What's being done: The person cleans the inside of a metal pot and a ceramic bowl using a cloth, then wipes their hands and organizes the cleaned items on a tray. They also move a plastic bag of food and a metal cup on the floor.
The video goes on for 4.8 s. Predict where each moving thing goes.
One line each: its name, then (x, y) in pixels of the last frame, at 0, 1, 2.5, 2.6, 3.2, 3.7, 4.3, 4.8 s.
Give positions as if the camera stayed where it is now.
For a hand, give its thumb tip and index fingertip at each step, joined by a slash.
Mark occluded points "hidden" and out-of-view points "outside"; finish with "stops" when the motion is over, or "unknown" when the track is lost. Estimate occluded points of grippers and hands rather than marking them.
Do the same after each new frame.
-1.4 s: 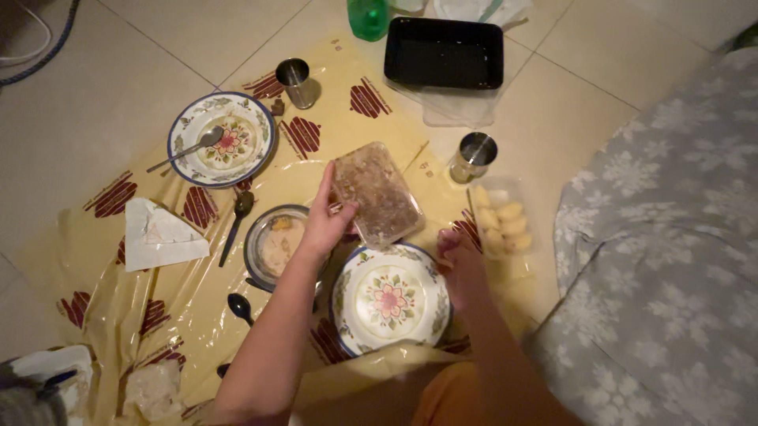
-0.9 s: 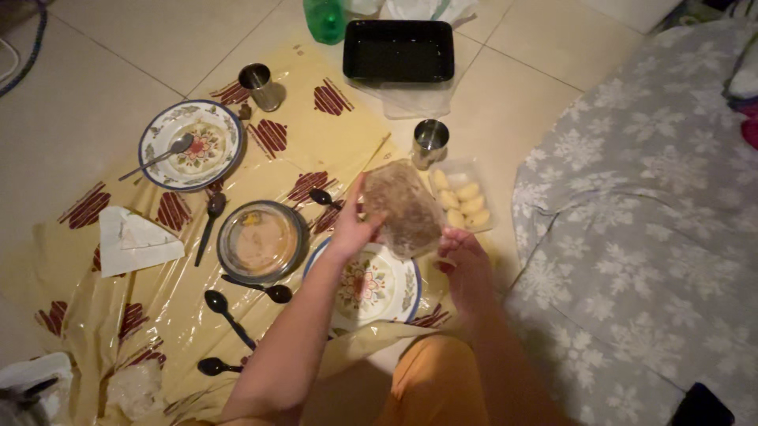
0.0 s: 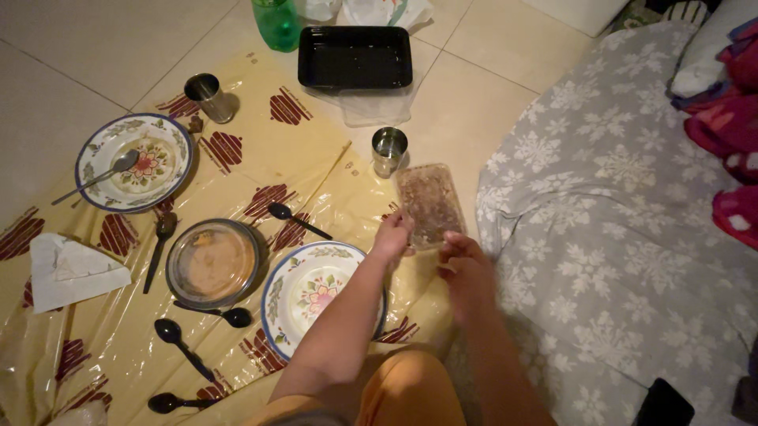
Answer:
clear plastic container of brown food: (430, 205) (450, 197) stops
empty blue-rimmed floral plate: (321, 301) (321, 301) (338, 294) (335, 282) (257, 218) (184, 214) (201, 202) (182, 225)
blue-rimmed floral plate with metal spoon: (135, 163) (135, 163) (135, 163) (135, 163) (135, 163) (135, 163) (104, 178) outside
left hand: (411, 219)/(405, 213) (301, 207)/(300, 201) (180, 277)/(176, 272) (177, 279)/(174, 274) (108, 265)/(111, 259) (102, 224)/(104, 226) (99, 214)/(99, 213) outside
right hand: (452, 263)/(450, 238) (354, 208)/(351, 199) (359, 248)/(365, 249) (357, 237)/(362, 234) (313, 191)/(318, 187) (245, 194)/(247, 196) (259, 192)/(261, 196) (247, 218)/(257, 222)

